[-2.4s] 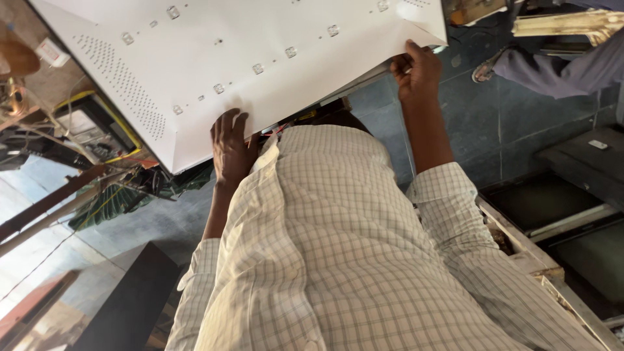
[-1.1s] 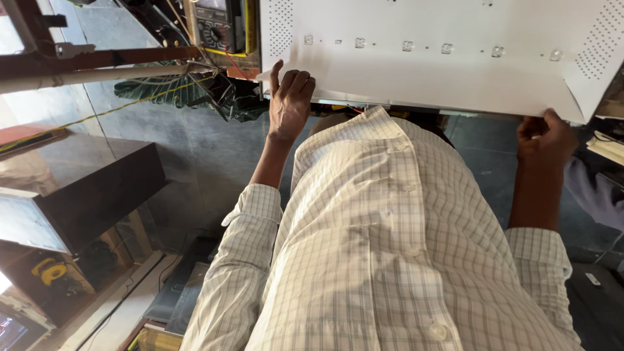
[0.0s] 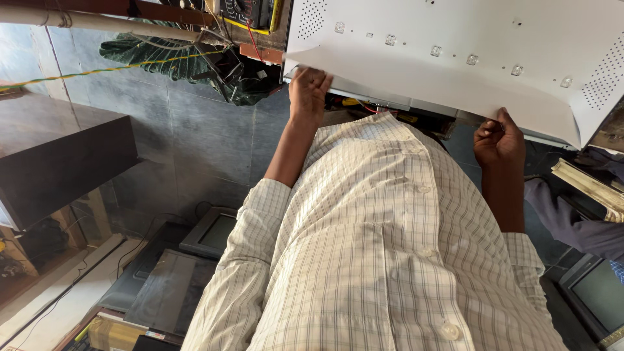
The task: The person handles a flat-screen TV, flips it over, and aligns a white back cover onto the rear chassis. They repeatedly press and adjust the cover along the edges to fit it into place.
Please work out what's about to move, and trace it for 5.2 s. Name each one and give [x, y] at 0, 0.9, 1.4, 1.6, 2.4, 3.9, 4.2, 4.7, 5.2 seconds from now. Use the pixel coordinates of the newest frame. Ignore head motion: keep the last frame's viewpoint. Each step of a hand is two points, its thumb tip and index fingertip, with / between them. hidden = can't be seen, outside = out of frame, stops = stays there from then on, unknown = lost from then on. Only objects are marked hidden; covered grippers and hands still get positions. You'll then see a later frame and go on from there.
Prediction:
left hand: [316, 68]/[316, 63] [294, 60]/[310, 51] [300, 57]/[309, 62] [297, 52]/[303, 60] [290, 49]/[304, 41] [319, 59]/[324, 56] [326, 53]/[328, 51] stops

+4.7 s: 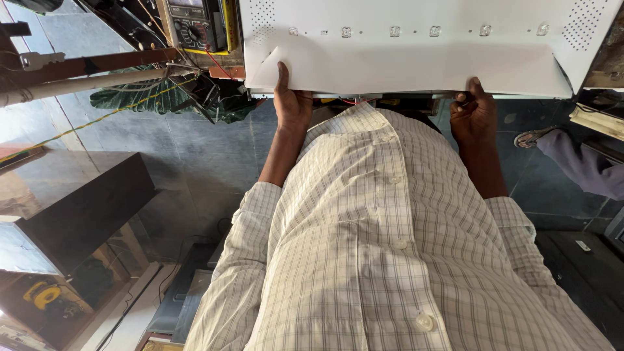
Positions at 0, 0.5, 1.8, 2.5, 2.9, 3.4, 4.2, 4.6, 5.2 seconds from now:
white perforated TV cover sheet: [415, 29] [415, 29] outside outside outside outside [428, 12] [420, 17] [392, 12]
left hand: [279, 63]/[291, 58] [279, 61]/[289, 58] [310, 64]/[320, 60] [306, 65]/[319, 60] [318, 66]/[327, 61] [321, 67]/[330, 64] [323, 66]/[328, 64] [260, 59]/[263, 52] [242, 60]/[262, 56]
right hand: [478, 81]/[477, 84] [479, 80]/[476, 83] [564, 75]/[557, 84] [589, 70]/[570, 84] [591, 62]/[572, 68] [559, 65]/[553, 68] [503, 72]/[498, 85] [393, 93]/[395, 87] [313, 89]/[304, 59]

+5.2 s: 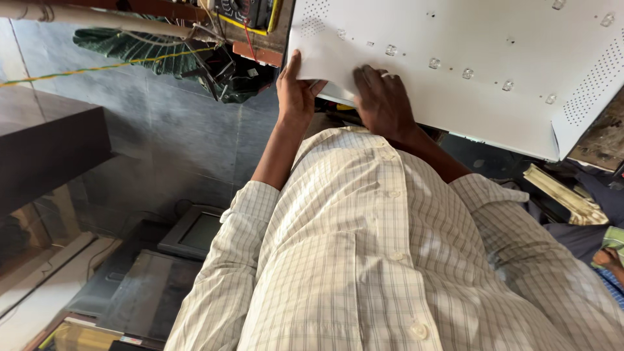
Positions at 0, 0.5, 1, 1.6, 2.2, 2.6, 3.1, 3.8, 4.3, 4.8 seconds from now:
white perforated TV cover sheet: [458, 51] [448, 56] [446, 66] [451, 61] [455, 55] [455, 49] [454, 52] [456, 57] [457, 69] [459, 64]
left hand: [295, 51]/[312, 52] [343, 85]/[336, 57] [349, 66]/[343, 47] [340, 58]/[339, 52] [338, 64]/[342, 62] [277, 53]/[298, 45] [294, 52]/[303, 54] [339, 72]/[345, 69] [344, 72]/[350, 72] [345, 75]/[351, 71]
right hand: [356, 100]/[359, 68] [382, 66]/[376, 62] [383, 60]/[378, 56] [377, 74]/[374, 76] [370, 88]/[367, 77] [355, 104]/[363, 85] [343, 79]/[346, 74] [412, 101]/[407, 101] [459, 129]/[447, 129] [512, 127]/[502, 121]

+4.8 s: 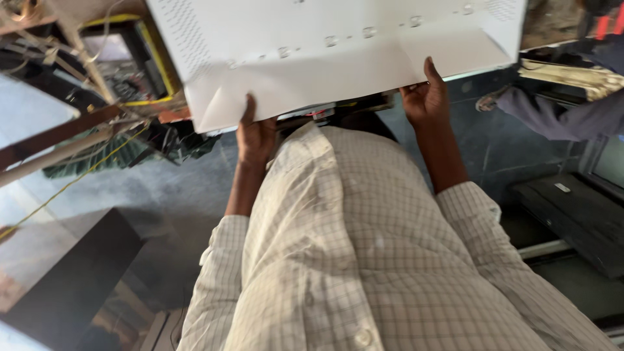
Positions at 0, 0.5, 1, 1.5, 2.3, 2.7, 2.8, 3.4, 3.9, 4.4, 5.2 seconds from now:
white perforated TV cover sheet: [346, 31] [337, 12] [337, 2] [333, 2] outside outside outside outside outside outside outside
left hand: [249, 98]/[254, 91] [251, 98]/[254, 89] [251, 95]/[254, 88] [281, 110]/[290, 110] [466, 12]/outside outside outside outside outside [477, 1]/outside outside
right hand: [433, 60]/[424, 57] [469, 40]/[467, 38] [483, 36]/[478, 32] [511, 34]/[501, 28] [516, 32]/[502, 28] [527, 26]/[516, 21] [531, 26]/[524, 17] [535, 24]/[526, 14] [530, 30]/[514, 21] stops

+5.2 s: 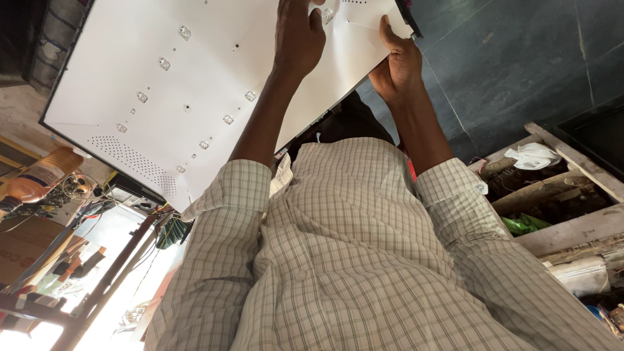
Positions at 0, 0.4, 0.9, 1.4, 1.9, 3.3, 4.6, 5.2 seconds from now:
left hand: [317, 12]/outside [316, 12]/[317, 1] [328, 26]/[320, 2] [343, 76]/[310, 18] [337, 74]/[309, 21] [334, 70]/[306, 21] [327, 69]/[304, 19] [328, 70]/[304, 19]
right hand: [387, 20]/[372, 12] [388, 20]/[370, 12] [387, 23]/[364, 17] [352, 45]/[356, 26] [362, 41]/[355, 28] [359, 46]/[351, 33] [350, 50]/[349, 37] [350, 51]/[347, 40]

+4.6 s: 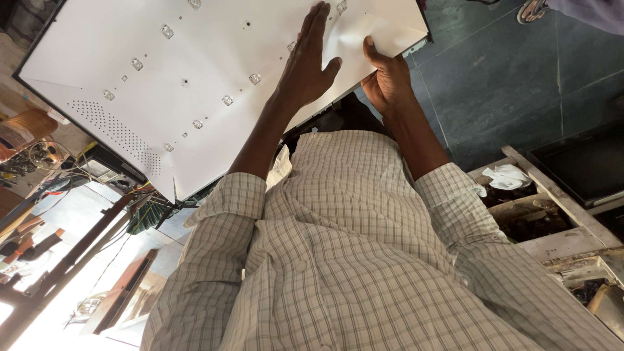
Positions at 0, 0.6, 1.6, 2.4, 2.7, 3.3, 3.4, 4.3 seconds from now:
left hand: [338, 60]/[323, 5] [339, 61]/[323, 5] [358, 93]/[330, 28] [347, 85]/[332, 37] [346, 87]/[332, 38] [348, 80]/[329, 39] [350, 77]/[330, 38] [348, 75]/[323, 46]
right hand: [367, 43]/[366, 30] [366, 43]/[364, 33] [384, 32]/[372, 17] [410, 16]/[383, 13] [409, 17]/[382, 14] [394, 63]/[369, 57] [393, 64]/[370, 60] [368, 72]/[372, 72]

